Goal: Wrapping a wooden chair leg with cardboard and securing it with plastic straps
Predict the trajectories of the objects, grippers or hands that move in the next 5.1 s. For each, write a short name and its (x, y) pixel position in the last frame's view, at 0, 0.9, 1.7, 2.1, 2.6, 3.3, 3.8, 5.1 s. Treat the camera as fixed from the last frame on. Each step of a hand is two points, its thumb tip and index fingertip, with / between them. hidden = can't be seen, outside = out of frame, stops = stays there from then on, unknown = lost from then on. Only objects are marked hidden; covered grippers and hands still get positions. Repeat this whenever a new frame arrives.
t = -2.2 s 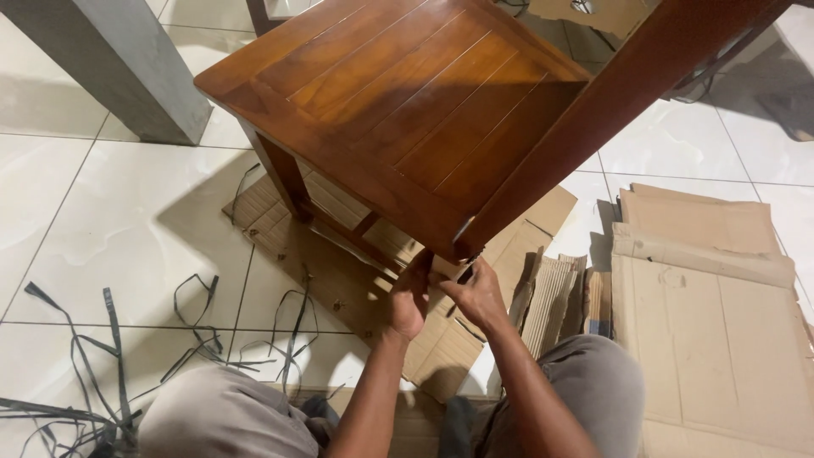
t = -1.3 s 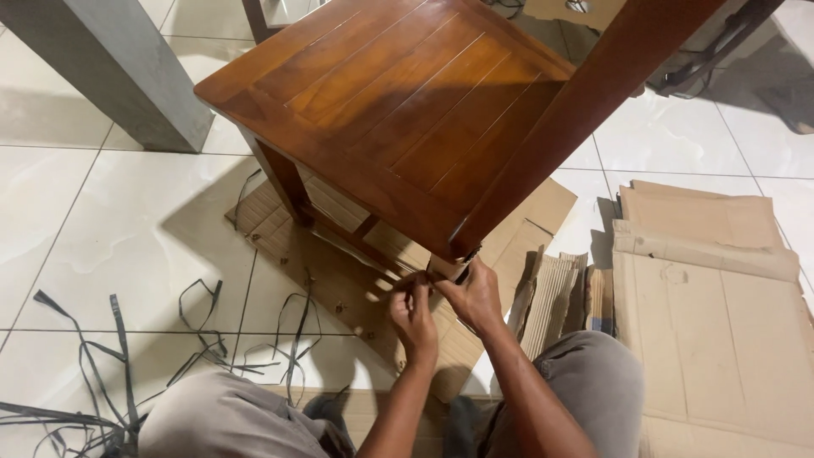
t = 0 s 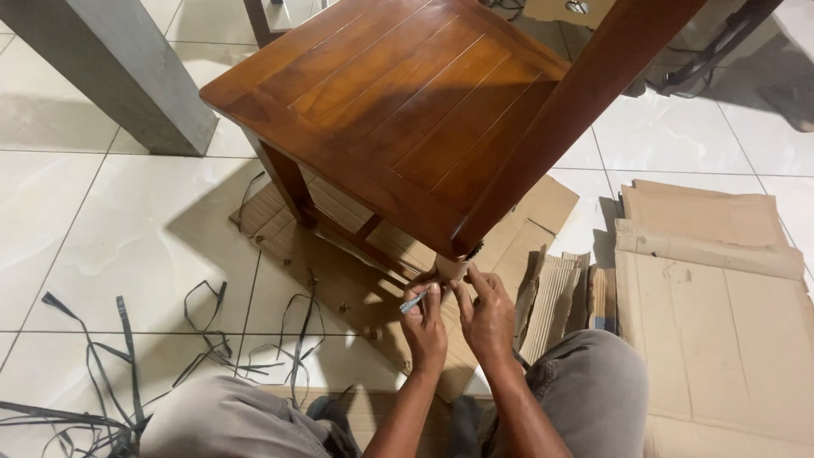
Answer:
black plastic strap: (417, 299) (425, 298) (427, 301) (425, 297) (436, 287) (446, 294) (452, 303) (445, 291)
left hand: (435, 287)/(438, 293) (443, 290)/(446, 289) (437, 299)/(440, 297) (433, 307)/(435, 301) (434, 309)/(437, 295) (442, 298)/(442, 296) (447, 302)/(450, 303) (442, 291)/(441, 296)
right hand: (455, 285)/(468, 265) (448, 303)/(447, 292) (443, 319)/(442, 318) (437, 287)/(440, 287) (442, 289)/(443, 302) (454, 323)/(454, 338) (463, 335)/(468, 346) (450, 300)/(452, 298)

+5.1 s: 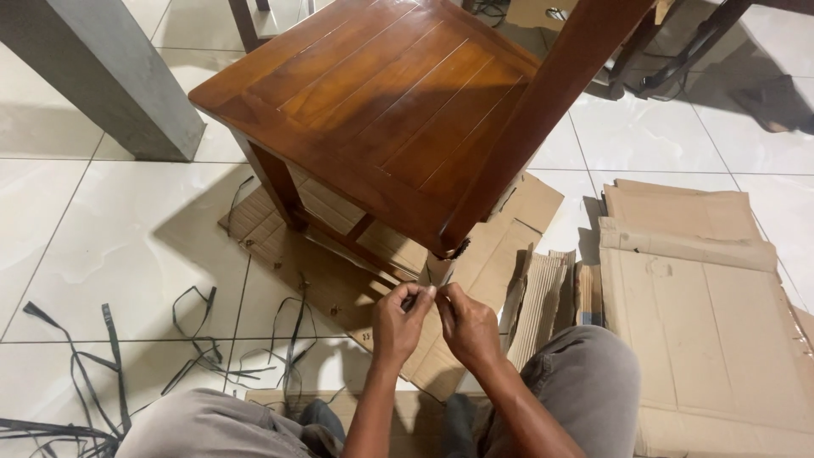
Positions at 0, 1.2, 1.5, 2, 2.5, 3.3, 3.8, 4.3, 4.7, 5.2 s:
black plastic strap: (435, 291) (438, 291) (438, 288) (435, 281) (458, 274) (446, 273) (445, 271) (456, 267) (455, 268) (452, 275)
left hand: (432, 291)/(431, 296) (437, 302)/(440, 295) (429, 297)/(428, 297) (407, 288)/(416, 299) (402, 273)/(409, 277) (404, 261)/(410, 282) (416, 272)/(420, 298) (409, 289)/(401, 288) (444, 292)/(437, 292) (448, 276)/(439, 277)
right hand: (440, 300)/(442, 298) (441, 299)/(443, 305) (452, 297)/(450, 294) (475, 254)/(478, 249) (491, 267)/(483, 274) (479, 228)/(486, 240) (484, 228)/(491, 242) (490, 259)/(487, 255) (466, 267)/(466, 268) (457, 281)/(458, 281)

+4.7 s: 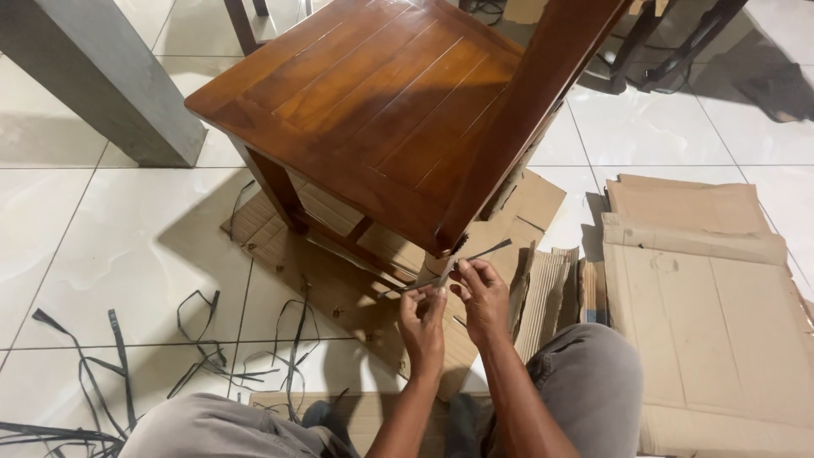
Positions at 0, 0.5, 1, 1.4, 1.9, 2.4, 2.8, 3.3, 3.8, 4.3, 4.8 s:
black plastic strap: (454, 268) (451, 276) (455, 285) (453, 286) (452, 276) (448, 273) (446, 274) (449, 274) (454, 273) (457, 269) (453, 265)
left hand: (442, 293)/(436, 293) (446, 277)/(437, 278) (449, 282)/(450, 275) (444, 284)/(453, 277) (442, 285)/(446, 282) (445, 283)/(442, 278) (443, 284)/(441, 284) (434, 281)/(433, 283) (437, 283)/(434, 282) stops
right hand: (464, 267)/(465, 268) (456, 281)/(456, 281) (455, 291)/(452, 290) (458, 287)/(453, 283) (455, 283)/(455, 280) (451, 285)/(446, 280) (450, 287)/(446, 280) (471, 277)/(471, 280) (486, 270)/(485, 271) (476, 259)/(472, 254) (479, 248)/(477, 251)

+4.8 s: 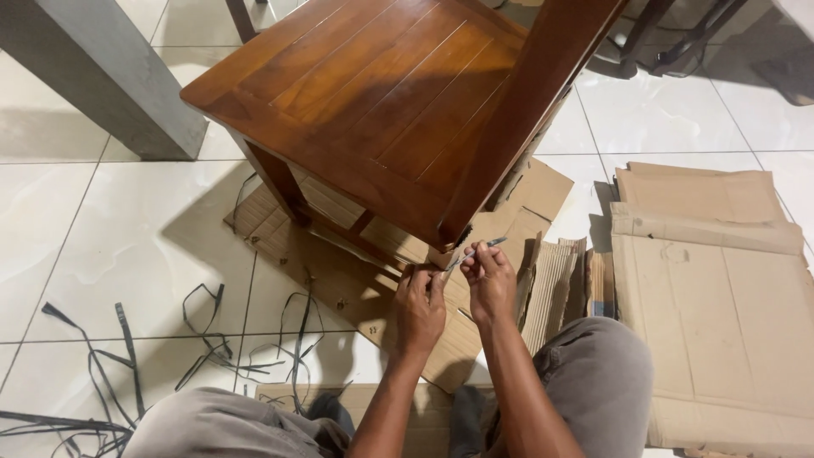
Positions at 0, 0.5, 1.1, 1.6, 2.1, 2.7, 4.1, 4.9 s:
left hand: (443, 277)/(439, 279) (454, 277)/(430, 261) (451, 274)/(434, 285) (453, 271)/(439, 280) (449, 287)/(429, 266) (445, 290)/(425, 267) (447, 287)/(427, 259) (436, 296)/(421, 278)
right hand: (482, 244)/(480, 247) (459, 241)/(462, 240) (467, 237)/(467, 244) (463, 244)/(460, 239) (473, 237)/(462, 217) (454, 223)/(452, 230) (462, 244)/(461, 240) (468, 221)/(459, 224)

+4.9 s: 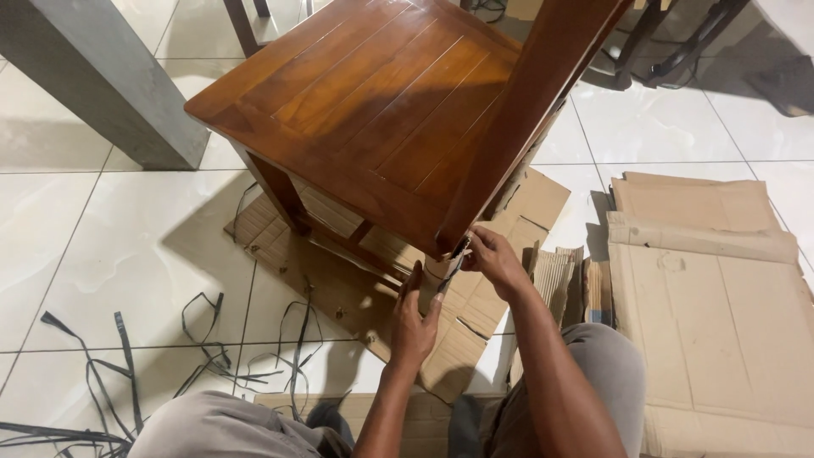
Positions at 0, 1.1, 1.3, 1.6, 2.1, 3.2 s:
left hand: (436, 305)/(421, 287) (433, 306)/(423, 284) (420, 309)/(411, 289) (386, 328)/(378, 320) (319, 360)/(315, 349) (318, 358)/(317, 359)
right hand: (468, 232)/(458, 234) (432, 302)/(443, 271) (431, 305)/(445, 275) (427, 332)/(445, 318) (380, 365)/(392, 348) (375, 365)/(380, 352)

